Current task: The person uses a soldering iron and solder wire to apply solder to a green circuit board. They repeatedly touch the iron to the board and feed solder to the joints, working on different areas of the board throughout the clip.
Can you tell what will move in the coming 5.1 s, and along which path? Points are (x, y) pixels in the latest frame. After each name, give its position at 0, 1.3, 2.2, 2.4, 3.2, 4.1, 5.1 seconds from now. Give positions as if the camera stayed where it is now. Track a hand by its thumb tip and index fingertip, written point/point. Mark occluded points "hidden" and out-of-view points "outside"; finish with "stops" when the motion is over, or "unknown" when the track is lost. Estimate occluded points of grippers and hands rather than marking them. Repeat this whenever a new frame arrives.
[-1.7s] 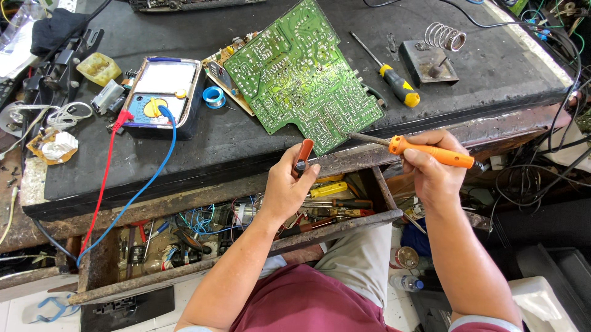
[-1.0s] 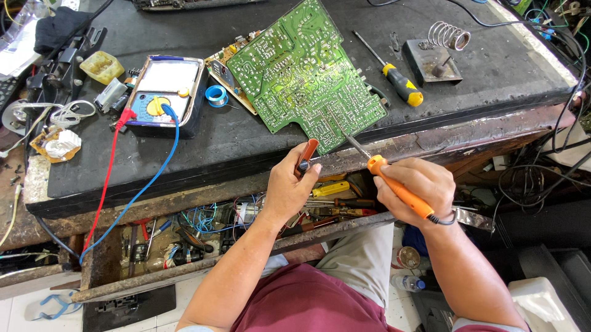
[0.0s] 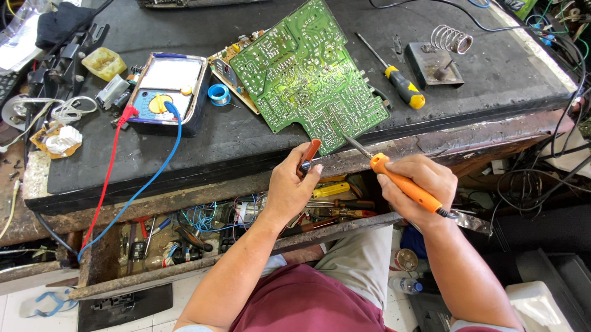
orange soldering iron: (392, 173) (382, 173) (381, 172) (379, 173) (385, 171) (383, 170) (378, 171)
right hand: (380, 175)/(386, 170) (368, 172)/(373, 169) (368, 173)/(372, 171) (367, 172)/(371, 170) (376, 166)/(376, 167) (372, 169)/(373, 167) (365, 171)/(370, 167)

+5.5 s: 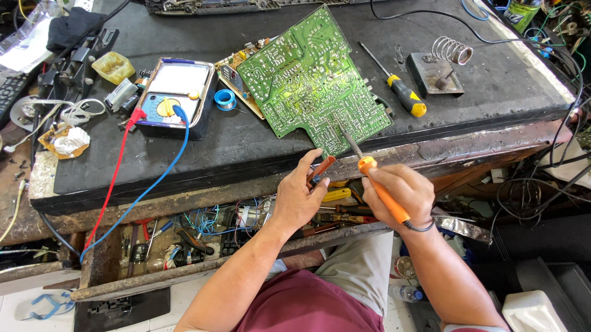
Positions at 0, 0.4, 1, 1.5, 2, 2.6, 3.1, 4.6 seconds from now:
right hand: (365, 176)/(367, 174) (365, 177)/(367, 174) (368, 174)/(371, 172) (365, 173)/(368, 170) (366, 176)/(369, 173) (364, 172)/(366, 169) (368, 174)/(374, 167) (362, 168)/(367, 160)

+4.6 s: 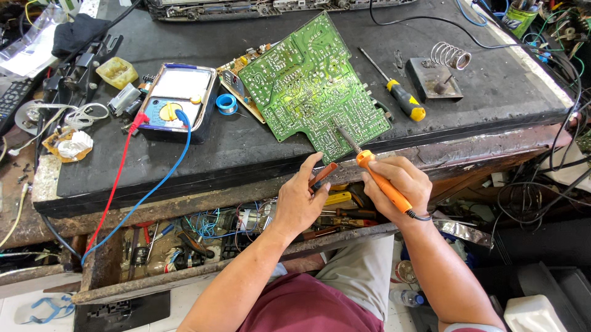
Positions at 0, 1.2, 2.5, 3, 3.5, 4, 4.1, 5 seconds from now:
orange soldering iron: (375, 170) (366, 169) (412, 135) (403, 134) (404, 125) (404, 114) (405, 114) (413, 122)
red and black desoldering pump: (320, 178) (320, 178) (302, 160) (296, 96) (295, 87) (300, 85) (301, 84) (333, 97)
left hand: (326, 188)/(319, 153) (326, 188)/(320, 153) (321, 172)/(320, 152) (315, 96)/(311, 84) (312, 85)/(306, 69) (318, 83)/(312, 67) (320, 83)/(314, 67) (354, 102)/(355, 93)
right hand: (362, 172)/(367, 165) (356, 170)/(357, 165) (406, 137)/(411, 129) (396, 136)/(403, 128) (401, 129)/(405, 120) (406, 118)/(406, 107) (405, 117)/(405, 106) (409, 126)/(414, 113)

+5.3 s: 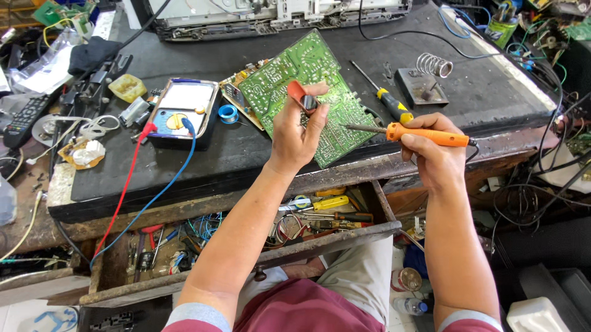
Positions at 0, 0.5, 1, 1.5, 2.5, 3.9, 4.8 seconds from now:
orange soldering iron: (409, 135) (402, 130) (395, 130) (396, 115) (416, 140) (402, 144) (399, 134)
red and black desoldering pump: (305, 100) (284, 95) (296, 96) (296, 97) (298, 140) (289, 148) (294, 108)
left hand: (324, 106)/(321, 93) (298, 94)/(295, 88) (314, 94)/(313, 87) (312, 95)/(311, 90) (301, 151)/(315, 162) (303, 156)/(301, 152) (313, 107)/(315, 102)
right hand: (404, 138)/(410, 126) (399, 130)/(404, 123) (393, 131)/(398, 122) (394, 116)/(396, 107) (407, 146)/(419, 130) (397, 145)/(404, 138) (397, 136)/(401, 127)

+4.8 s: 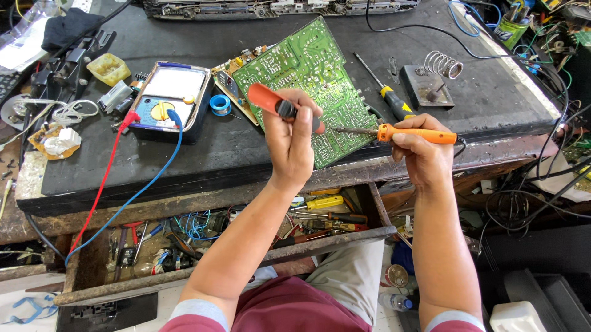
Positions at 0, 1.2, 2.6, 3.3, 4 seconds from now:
orange soldering iron: (399, 135) (408, 145) (400, 123) (399, 119) (427, 139)
red and black desoldering pump: (286, 109) (310, 163) (294, 107) (299, 105) (297, 134)
left hand: (308, 108)/(310, 102) (309, 168)/(321, 190) (315, 107)/(313, 100) (320, 104)/(318, 99) (325, 134)/(328, 130)
right hand: (396, 137)/(401, 127) (405, 147)/(410, 138) (400, 124)/(400, 115) (400, 120)/(399, 110) (426, 141)/(430, 128)

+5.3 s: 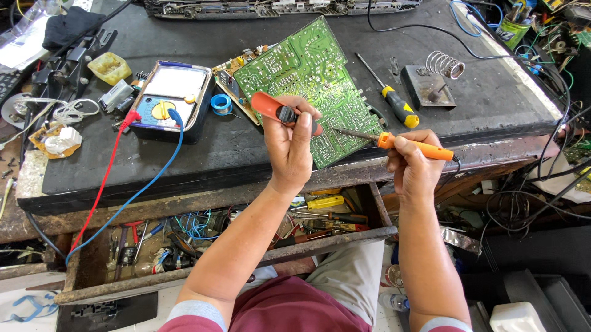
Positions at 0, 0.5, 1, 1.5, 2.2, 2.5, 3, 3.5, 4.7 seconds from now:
orange soldering iron: (398, 144) (397, 145) (392, 151) (377, 182) (360, 180) (358, 180) (351, 181) (351, 181) (408, 150)
red and black desoldering pump: (286, 114) (294, 111) (302, 112) (267, 120) (275, 135) (295, 99) (313, 87) (319, 88) (279, 150)
left hand: (309, 115)/(307, 109) (316, 110)/(314, 105) (321, 113)/(323, 107) (287, 125)/(288, 117) (279, 133)/(293, 143) (317, 106)/(316, 100) (332, 92)/(332, 81) (338, 95)/(337, 86) (285, 155)/(298, 158)
right hand: (398, 137)/(402, 138) (395, 142)/(401, 139) (388, 147)/(399, 142) (365, 187)/(369, 179) (358, 186)/(355, 181) (356, 184)/(352, 180) (349, 189)/(345, 181) (347, 188)/(344, 180) (406, 147)/(410, 146)

